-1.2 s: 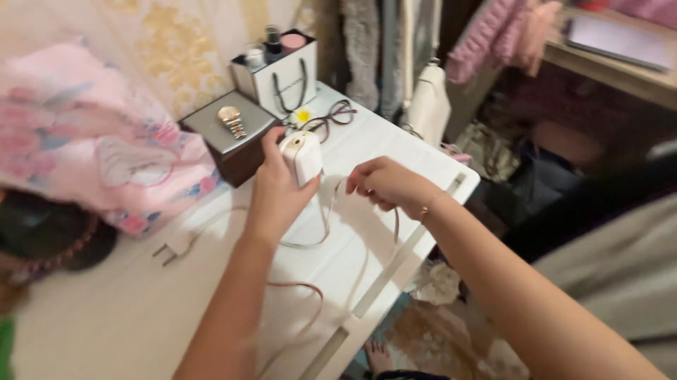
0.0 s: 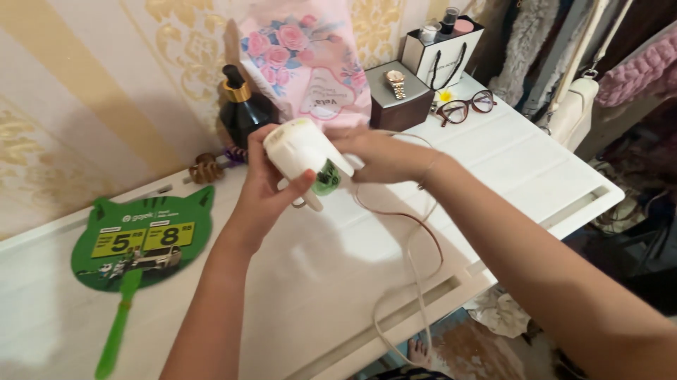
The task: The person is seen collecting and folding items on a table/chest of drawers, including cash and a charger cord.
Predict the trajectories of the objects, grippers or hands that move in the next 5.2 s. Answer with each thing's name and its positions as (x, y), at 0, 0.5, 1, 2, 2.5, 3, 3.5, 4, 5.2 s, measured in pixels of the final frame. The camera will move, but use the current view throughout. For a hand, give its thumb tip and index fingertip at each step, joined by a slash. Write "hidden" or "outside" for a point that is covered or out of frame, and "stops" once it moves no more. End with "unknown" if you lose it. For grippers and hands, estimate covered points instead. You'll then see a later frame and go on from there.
white corded mosquito repellent device with green bottle: (307, 160) (285, 216) (245, 193) (220, 154) (286, 200) (248, 163) (237, 150) (278, 199) (217, 173)
left hand: (312, 173)/(285, 133) (286, 234)/(280, 184) (267, 203)/(227, 172) (188, 138)/(203, 140) (274, 187)/(285, 176) (237, 143)/(244, 139) (189, 136)/(229, 132) (254, 177)/(273, 175) (213, 151)/(215, 141)
right hand: (353, 174)/(314, 153) (301, 213)/(289, 201) (271, 173)/(260, 170) (269, 193)/(288, 213) (307, 183)/(288, 179) (260, 134)/(254, 126) (267, 188)/(270, 206) (319, 194)/(286, 180) (238, 157)/(242, 140)

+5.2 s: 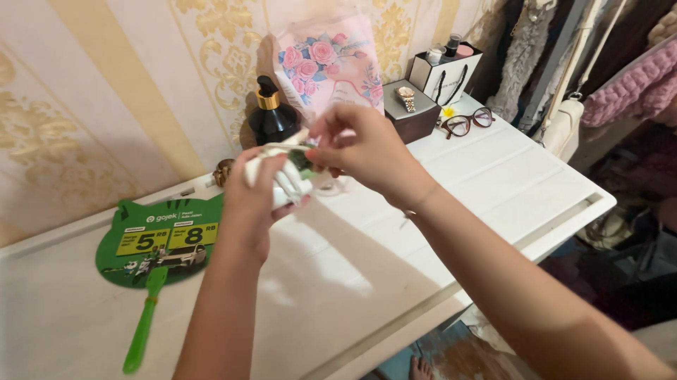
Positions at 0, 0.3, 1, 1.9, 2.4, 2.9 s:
white corded mosquito repellent device with green bottle: (284, 174) (271, 176) (267, 202) (375, 240) (275, 232) (188, 178)
left hand: (280, 156)/(273, 150) (260, 156)/(257, 160) (218, 194)/(199, 187) (402, 247)/(355, 234) (288, 236)/(242, 219) (150, 173)/(180, 177)
right hand: (310, 157)/(312, 144) (305, 189)/(304, 194) (423, 186)/(444, 228) (377, 183)/(373, 211) (287, 191)/(280, 199) (231, 199)/(251, 223)

